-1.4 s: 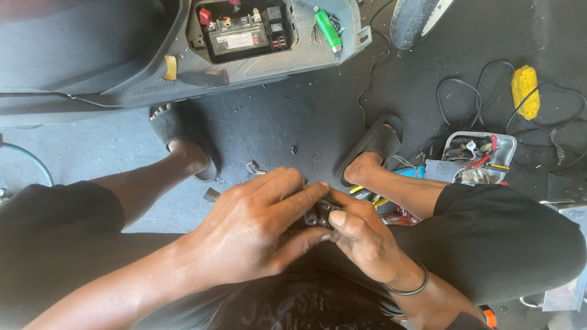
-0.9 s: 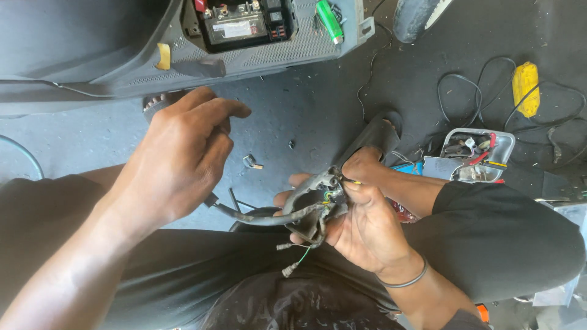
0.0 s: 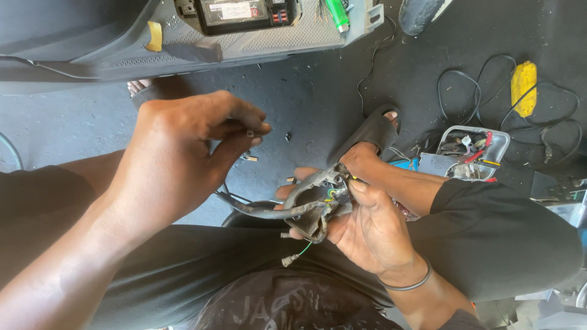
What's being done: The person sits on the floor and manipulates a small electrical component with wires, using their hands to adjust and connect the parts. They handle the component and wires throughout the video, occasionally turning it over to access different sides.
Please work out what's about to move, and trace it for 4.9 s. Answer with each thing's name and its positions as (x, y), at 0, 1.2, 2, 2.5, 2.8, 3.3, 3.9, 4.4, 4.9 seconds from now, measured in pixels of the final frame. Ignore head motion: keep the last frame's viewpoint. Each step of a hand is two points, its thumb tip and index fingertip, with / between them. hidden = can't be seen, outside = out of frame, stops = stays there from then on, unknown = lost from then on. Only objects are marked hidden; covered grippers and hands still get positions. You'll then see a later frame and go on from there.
small metal retaining clip: (250, 134) (304, 169) (301, 175) (296, 181) (309, 191) (307, 188) (309, 191) stops
left hand: (256, 139)/(259, 131) (296, 178)/(309, 162) (298, 188)/(308, 174) (283, 178)/(310, 169) (304, 192)/(302, 182) (299, 188)/(300, 186) (303, 188)/(305, 192) (304, 191)/(310, 190) (298, 190)/(287, 176)
right hand: (351, 183)/(299, 175) (350, 181)/(307, 173) (350, 183)/(304, 182) (349, 185)/(307, 189) (346, 185)/(306, 186) (340, 182)/(304, 185) (340, 183)/(303, 184) (339, 183)/(298, 188) (326, 189)/(294, 170)

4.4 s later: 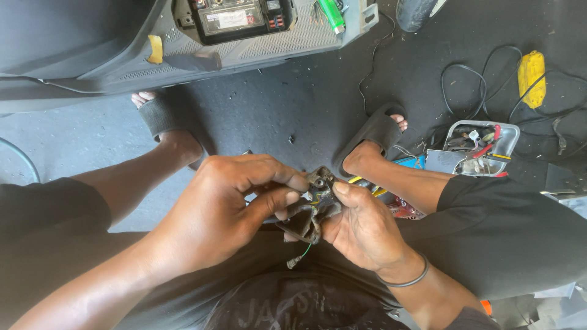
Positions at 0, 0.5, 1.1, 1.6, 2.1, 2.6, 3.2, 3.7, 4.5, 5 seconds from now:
black switch housing with wires: (313, 202) (312, 195) (313, 189) (314, 189) (310, 188) (311, 186) (311, 212) (313, 235) (320, 216) (306, 222)
left hand: (299, 194)/(305, 193) (295, 192)/(284, 179) (303, 183)/(289, 193) (306, 190)/(302, 196) (284, 188)/(295, 201) (295, 202)/(302, 189) (305, 192)/(309, 190) (305, 216)/(309, 205) (316, 210)/(319, 186) (291, 209)/(294, 203)
right hand: (337, 184)/(296, 190) (324, 191)/(293, 173) (329, 183)/(296, 166) (330, 184)/(296, 166) (326, 188)/(299, 163) (322, 184)/(298, 160) (318, 186)/(288, 194) (316, 201)/(309, 229) (324, 187)/(311, 212) (308, 191)/(298, 222)

